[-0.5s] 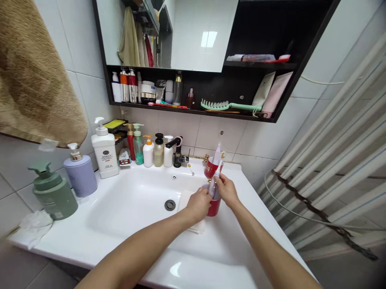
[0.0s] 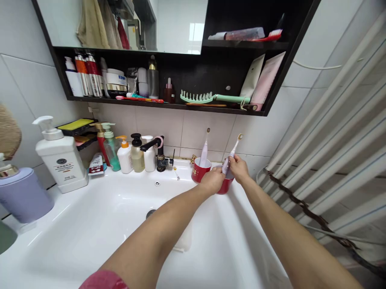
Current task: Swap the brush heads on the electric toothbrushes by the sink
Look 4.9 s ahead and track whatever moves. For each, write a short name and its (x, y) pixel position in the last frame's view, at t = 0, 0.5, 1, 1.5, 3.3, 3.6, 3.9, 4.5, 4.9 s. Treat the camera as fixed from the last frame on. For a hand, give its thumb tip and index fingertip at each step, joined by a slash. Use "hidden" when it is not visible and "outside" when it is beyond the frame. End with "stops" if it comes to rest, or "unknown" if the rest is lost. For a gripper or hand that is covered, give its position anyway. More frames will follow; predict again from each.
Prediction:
red cup with gold handle: (201, 170) (205, 172) (189, 218) (177, 234) (176, 226) stops
pink-blue electric toothbrush handle: (204, 155) (204, 155) (186, 200) hidden (149, 245) (155, 243) (152, 244) outside outside
white brush head, gray bristles: (207, 135) (207, 135) (190, 170) hidden (186, 173) stops
white brush head, orange-yellow bristles: (177, 173) (177, 173) (177, 173) (177, 173) (177, 173) (177, 173) (174, 172) (187, 202) (178, 210)
left hand: (223, 180)/(225, 181) (205, 172)/(205, 168) (182, 231)/(186, 224) (165, 231)/(171, 224) (144, 212)/(155, 230) (146, 214)/(158, 233) (145, 214)/(156, 233) (135, 282)/outside outside
right hand: (229, 156)/(225, 158) (227, 153)/(226, 152) (186, 188)/(184, 186) unknown

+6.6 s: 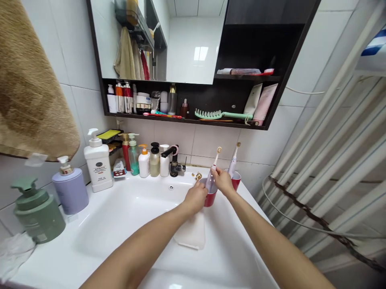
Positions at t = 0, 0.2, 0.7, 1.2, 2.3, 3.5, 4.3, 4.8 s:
red cup with gold handle: (208, 195) (213, 183) (214, 179) (210, 177) stops
pink-blue electric toothbrush handle: (211, 178) (215, 167) (214, 163) stops
white brush head, orange-yellow bristles: (217, 156) (218, 146) stops
left hand: (205, 197)/(209, 196) (210, 181)/(214, 181) (210, 177)/(214, 175) (208, 162)/(200, 149) (183, 237)/(182, 240) (185, 212)/(188, 243) (181, 211)/(188, 230) (182, 215)/(186, 234)
right hand: (212, 170)/(210, 174) (214, 158)/(212, 162) (213, 158)/(212, 159) (220, 160)/(220, 153) (202, 242)/(197, 225) (213, 216)/(216, 240) (230, 185)/(234, 182) unknown

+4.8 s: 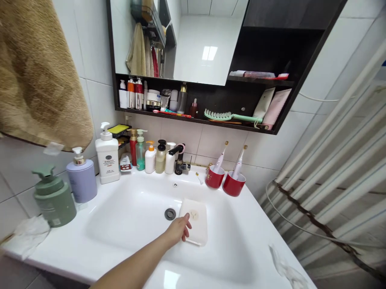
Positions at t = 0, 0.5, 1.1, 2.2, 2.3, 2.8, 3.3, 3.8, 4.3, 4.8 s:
red cup with gold handle: (233, 184) (233, 184) (230, 184) (195, 225) (195, 224) (195, 217) stops
Hello Kitty electric toothbrush handle: (238, 168) (238, 168) (236, 168) (197, 202) (195, 207) (180, 243) (181, 269) (184, 287) (186, 280) (178, 281)
white brush head, yellow bristles: (244, 152) (244, 152) (242, 152) (196, 175) (195, 176) (183, 177) (205, 193) (204, 197) (208, 202) (231, 190)
left hand: (188, 212)/(190, 230) (185, 208)/(188, 223) (187, 207)/(193, 226) (203, 202)/(199, 197) (202, 199)/(200, 197) (181, 200)/(188, 203) (187, 231)/(196, 244) (187, 231)/(200, 250) (192, 231)/(199, 251) (186, 228)/(194, 251)

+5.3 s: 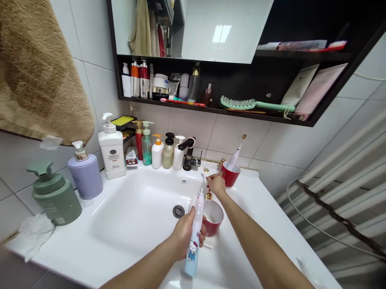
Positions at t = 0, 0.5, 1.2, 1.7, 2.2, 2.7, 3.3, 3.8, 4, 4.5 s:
red cup with gold handle: (211, 218) (211, 218) (211, 218) (211, 218) (211, 218) (211, 218) (214, 225) (261, 201) (260, 191) (253, 184)
Hello Kitty electric toothbrush handle: (195, 234) (198, 229) outside outside outside outside (227, 203) (268, 182) (267, 174) (261, 167)
white brush head, gray bristles: (203, 177) (203, 177) (250, 222) (261, 236) (263, 232) (261, 215) (248, 170) (278, 153) (277, 149) (267, 147)
left hand: (193, 205)/(205, 218) (194, 206)/(205, 219) (208, 269)/outside outside (221, 288)/outside (225, 276)/outside (216, 233)/(214, 222) (264, 203)/(260, 199) (265, 191)/(262, 189) (245, 180)/(245, 171)
right hand: (207, 179)/(206, 180) (209, 178)/(207, 177) (248, 219)/(241, 221) (257, 241)/(245, 245) (257, 244)/(244, 249) (254, 238)/(238, 241) (235, 186)/(229, 184) (270, 170)/(260, 171) (270, 163)/(261, 166) (267, 161)/(262, 160)

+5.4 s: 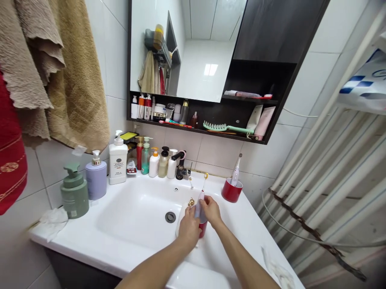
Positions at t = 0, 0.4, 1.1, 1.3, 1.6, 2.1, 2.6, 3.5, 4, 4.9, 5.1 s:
pink-blue electric toothbrush handle: (200, 206) (199, 205) (188, 233) (186, 238) (187, 235) (182, 215) (183, 220) (188, 256) (188, 260) (190, 244) (192, 223)
white brush head, yellow bristles: (191, 182) (191, 182) (191, 182) (191, 182) (191, 182) (191, 182) (190, 180) (210, 194) (206, 194) (204, 186) (204, 175)
white brush head, orange-yellow bristles: (204, 181) (212, 165) (205, 184) (205, 186) (207, 189) (199, 183) (196, 181) stops
left hand: (199, 232)/(202, 224) (194, 197)/(198, 200) (188, 220)/(192, 233) (187, 220)/(194, 234) (189, 217)/(192, 231) (180, 198)/(186, 210) (181, 198)/(188, 210) (186, 230)/(196, 250) (183, 232)/(194, 251) (190, 221)/(198, 235) (193, 206)/(201, 217)
right hand: (201, 199)/(201, 198) (207, 187)/(205, 184) (199, 194)/(197, 196) (199, 195)/(197, 198) (201, 193)/(201, 196) (199, 185)/(199, 184) (190, 184)/(189, 182) (204, 197)/(207, 202) (199, 199)/(201, 207) (200, 193)/(198, 202) (200, 195)/(194, 196)

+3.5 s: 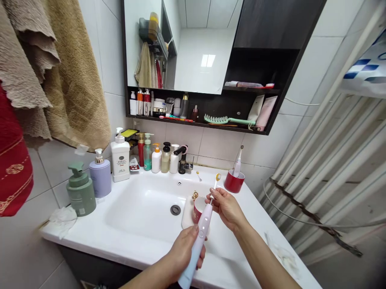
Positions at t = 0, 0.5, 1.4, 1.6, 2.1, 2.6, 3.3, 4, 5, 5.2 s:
red cup with gold handle: (200, 210) (200, 210) (200, 210) (200, 210) (205, 213) (214, 180) (215, 174) hidden (214, 173) (214, 173)
pink-blue electric toothbrush handle: (197, 245) (197, 247) (198, 234) (198, 214) (206, 195) (218, 168) (217, 162) (216, 158) stops
white brush head, yellow bristles: (215, 185) (211, 187) (209, 178) (208, 168) (214, 165) (224, 150) (219, 146) stops
left hand: (194, 220)/(205, 238) (192, 222)/(203, 240) (198, 212)/(206, 225) (200, 198)/(208, 208) (203, 219)/(204, 213) (216, 181)/(214, 179) (213, 173)/(211, 166) (238, 171)/(220, 144) (216, 180)/(217, 191) (218, 183)/(217, 187)
right hand: (210, 188)/(213, 193) (206, 191)/(208, 198) (206, 185)/(204, 194) (206, 188)/(200, 189) (207, 181)/(205, 183) (217, 162)/(216, 166) (223, 160)/(223, 158) (233, 172)/(245, 149) (233, 179)/(237, 176) (238, 181)/(238, 183)

